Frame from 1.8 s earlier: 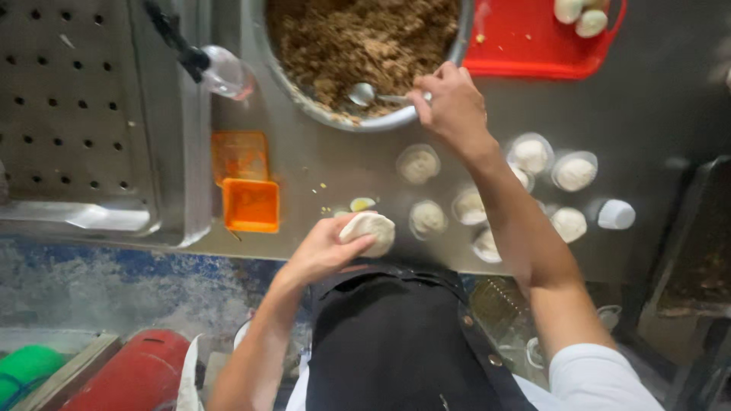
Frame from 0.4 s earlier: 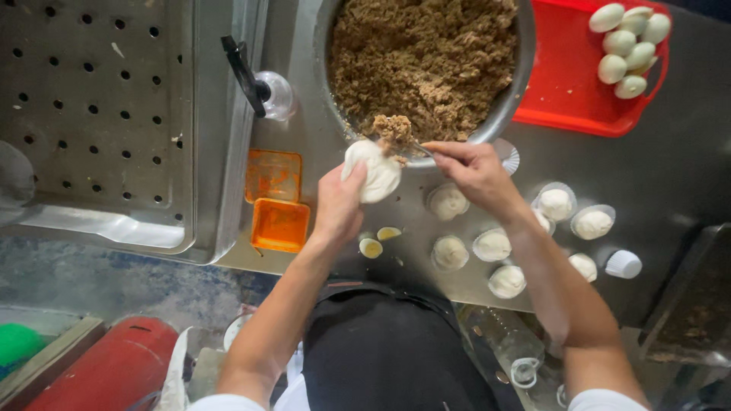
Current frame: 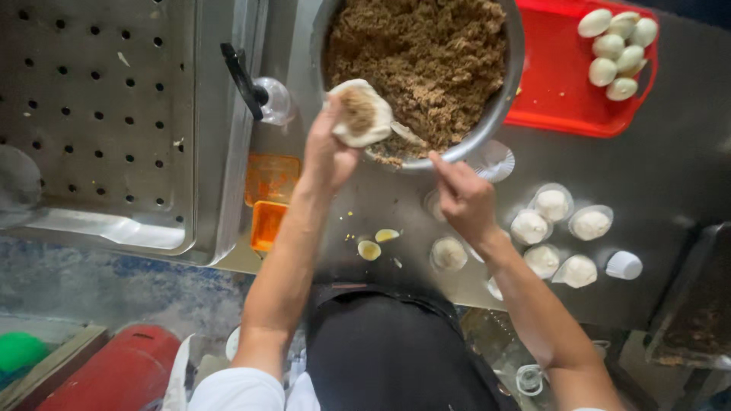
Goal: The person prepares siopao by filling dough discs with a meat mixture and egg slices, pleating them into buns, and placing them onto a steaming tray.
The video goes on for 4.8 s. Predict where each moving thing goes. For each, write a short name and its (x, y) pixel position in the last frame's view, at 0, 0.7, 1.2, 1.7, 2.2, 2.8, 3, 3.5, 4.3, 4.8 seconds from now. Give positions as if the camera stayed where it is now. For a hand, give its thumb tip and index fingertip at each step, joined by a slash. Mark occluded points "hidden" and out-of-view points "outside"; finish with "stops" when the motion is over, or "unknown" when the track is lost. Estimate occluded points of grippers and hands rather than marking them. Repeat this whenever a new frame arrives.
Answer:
metal spoon: (418, 142) (407, 155) (408, 170) (424, 163) (437, 161) (426, 188) (438, 187) (471, 186) stops
white dough disc / bun: (360, 113) (353, 178) (377, 158) (377, 161) (374, 169) outside outside (397, 301) (398, 242) (413, 282)
boiled egg slice: (387, 235) (387, 235) (387, 235) (387, 235) (387, 235) (387, 235) (387, 235) (392, 234) (404, 231) (398, 244)
left hand: (334, 99)/(355, 90) (344, 165)/(351, 155) (380, 151)/(378, 137) (377, 155)/(377, 141) (377, 162)/(378, 148) outside outside (394, 302)/(402, 276) (407, 243)/(412, 225) (413, 272)/(423, 249)
right hand: (440, 176)/(432, 154) (433, 171)/(419, 161) (428, 205)/(423, 179) (436, 202)/(432, 175) (446, 192)/(442, 170) (453, 190)/(461, 177) (471, 246)/(470, 235) (424, 251)/(420, 234) (416, 262)/(418, 248) (435, 287)/(438, 281)

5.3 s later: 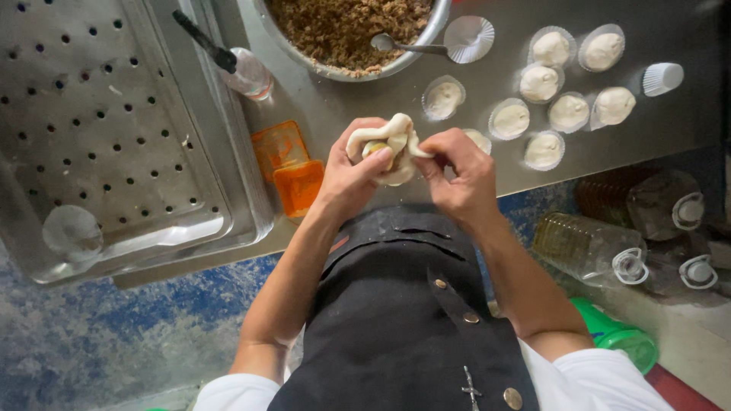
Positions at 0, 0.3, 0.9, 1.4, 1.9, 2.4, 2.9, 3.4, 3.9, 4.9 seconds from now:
white dough disc / bun: (385, 150) (389, 159) (395, 159) (391, 138) (390, 143) (362, 152) (375, 154) (368, 142) (394, 151) (423, 59)
boiled egg slice: (375, 148) (383, 156) (391, 148) (397, 142) hidden hidden hidden hidden hidden hidden
left hand: (385, 154)/(385, 125) (395, 159)/(399, 133) (401, 173)/(405, 136) (363, 136)/(378, 110) (367, 136)/(378, 108) (384, 192)/(358, 122) (366, 143)/(365, 120) (347, 135)/(353, 112) (378, 136)/(387, 121) (400, 106)/(395, 96)
right hand: (416, 157)/(425, 147) (412, 163)/(419, 148) (402, 169)/(399, 150) (404, 148)/(409, 140) (397, 163)/(398, 137) (371, 167)/(362, 142) (392, 170)/(393, 151) (398, 160)/(404, 130) (405, 172)/(418, 149) (427, 79)/(421, 47)

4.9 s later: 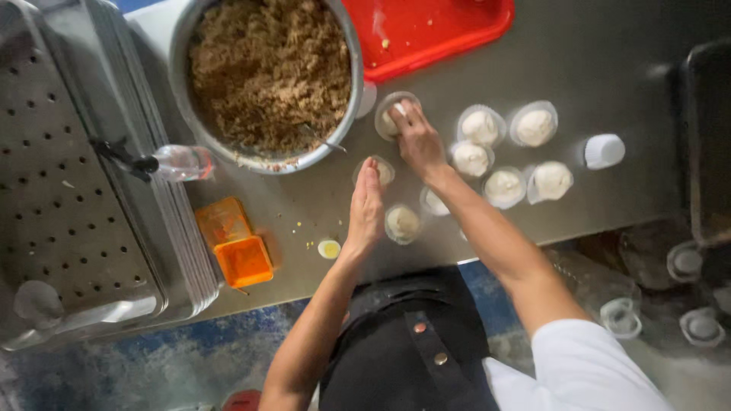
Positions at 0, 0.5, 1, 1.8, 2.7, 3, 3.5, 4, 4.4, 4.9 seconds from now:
white dough disc / bun: (395, 116) (403, 156) (445, 146) (424, 192) (558, 159) (433, 115) (34, 113) (77, 96) (66, 120) (66, 120)
white bun in paper liner: (378, 172) (378, 172) (378, 172) (378, 172) (371, 202) (182, 202) (15, 127) (30, 137) (18, 156) (18, 156)
white bun in paper liner: (505, 220) (505, 220) (505, 220) (505, 220) (505, 220) (505, 220) (505, 220) (505, 220) (505, 220) (445, 247)
white bun in paper liner: (551, 180) (551, 180) (551, 180) (551, 180) (547, 200) (378, 188) outside outside outside hidden
white fluted paper liners: (394, 115) (390, 153) (416, 118) stops
left hand: (368, 172)/(369, 156) (361, 133)/(395, 133) (361, 131)/(365, 130) (416, 175)/(431, 164) (379, 208)/(371, 190) (139, 222)/(126, 201) outside outside outside (103, 224)/(77, 201)
right hand: (402, 134)/(391, 107) (435, 157)/(421, 145) (463, 157)/(472, 136) (440, 204)/(450, 176) (547, 170)/(561, 155) (378, 157)/(383, 121) outside outside outside (434, 247)/(463, 237)

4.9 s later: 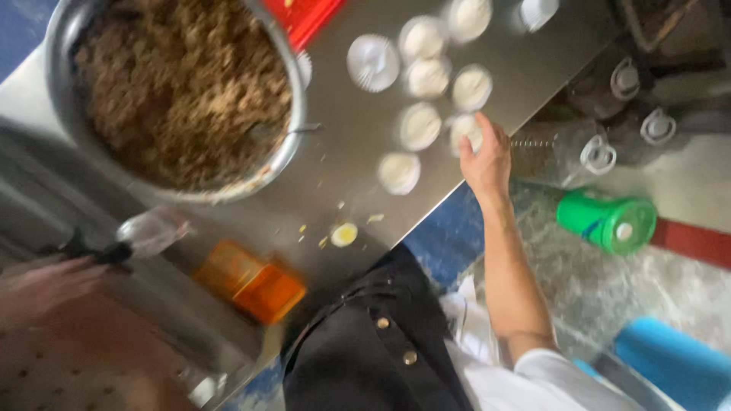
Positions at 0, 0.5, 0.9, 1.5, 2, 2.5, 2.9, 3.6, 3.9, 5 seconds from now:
white bun in paper liner: (399, 172) (396, 188) (149, 357) outside outside stops
white bun in paper liner: (419, 126) (419, 126) (419, 126) (419, 126) (419, 126) (401, 177) (415, 142) (452, 145) (459, 265) outside
white bun in paper liner: (464, 135) (451, 124) (429, 116) (39, 364) outside hidden hidden hidden outside outside
white bun in paper liner: (427, 78) (427, 78) (427, 78) (427, 78) (427, 78) (427, 78) (380, 172) (375, 258) (195, 331) outside
white bun in paper liner: (472, 88) (446, 99) (415, 82) (175, 215) outside stops
white bun in paper liner: (468, 16) (468, 16) (468, 16) (468, 16) (468, 16) (468, 16) (468, 16) (459, 105) (440, 212) (21, 378)
left hand: (124, 271)/(78, 256) (404, 196)/(404, 173) (178, 353)/(141, 332) outside outside (335, 320)/(337, 304) (408, 203)/(399, 175) (388, 268)/(375, 255) (211, 346)/(178, 333) outside
right hand: (453, 141)/(475, 116) (438, 126)/(470, 86) (400, 118)/(401, 93) outside outside (394, 199)/(409, 178) (409, 155)/(432, 134) (468, 127)/(482, 105) (448, 256)/(438, 225) outside

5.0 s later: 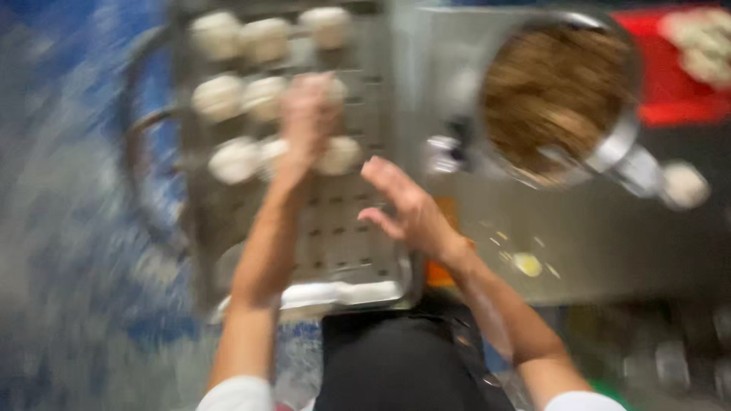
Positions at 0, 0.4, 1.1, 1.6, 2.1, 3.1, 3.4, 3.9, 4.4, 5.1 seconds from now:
white bun in paper liner: (682, 185) (682, 185) (524, 228) (342, 174) (333, 187) (663, 363) stops
left hand: (337, 99)/(329, 67) (372, 130)/(357, 97) (351, 246)/(338, 233) (233, 240)/(221, 227) (226, 232)/(220, 227) (470, 327)/(471, 302) (542, 338)/(541, 319) (494, 281)/(502, 261) (521, 206)/(513, 208) (414, 266)/(412, 242)
right hand: (362, 216)/(368, 168) (691, 233)/(715, 226) (528, 233)/(531, 213) (343, 194)/(339, 158) (347, 197)/(347, 163) (529, 316)/(517, 308) (565, 332)/(550, 341) (592, 330)/(597, 317) (594, 319)/(596, 308) (614, 293)/(608, 277)

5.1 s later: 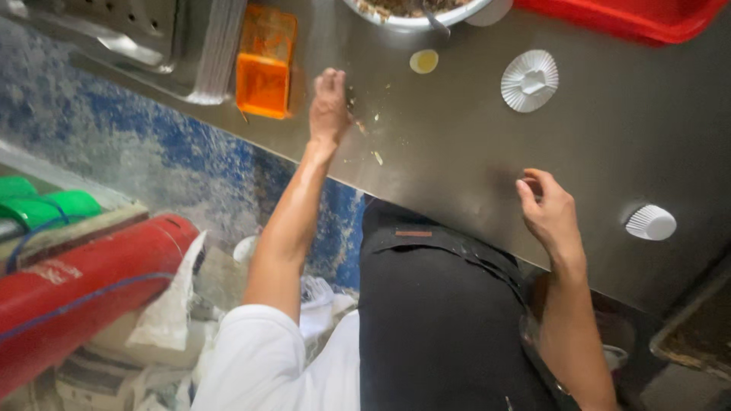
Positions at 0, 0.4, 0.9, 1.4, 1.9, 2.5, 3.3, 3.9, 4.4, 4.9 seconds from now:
left hand: (339, 101)/(341, 70) (350, 127)/(323, 106) (368, 79)/(363, 46) (367, 146)/(342, 106) (374, 137)/(381, 110) (362, 128)/(352, 105) (344, 123)/(352, 106) outside (459, 35)/outside (577, 108)/(585, 101)
right hand: (520, 180)/(527, 168) (507, 184)/(512, 171) (504, 180)/(512, 169) (501, 179)/(511, 168) (487, 173)/(496, 162) (491, 176)/(501, 165) (494, 177)/(503, 167) (503, 185)/(511, 174) (507, 188)/(512, 181) (645, 190)/outside

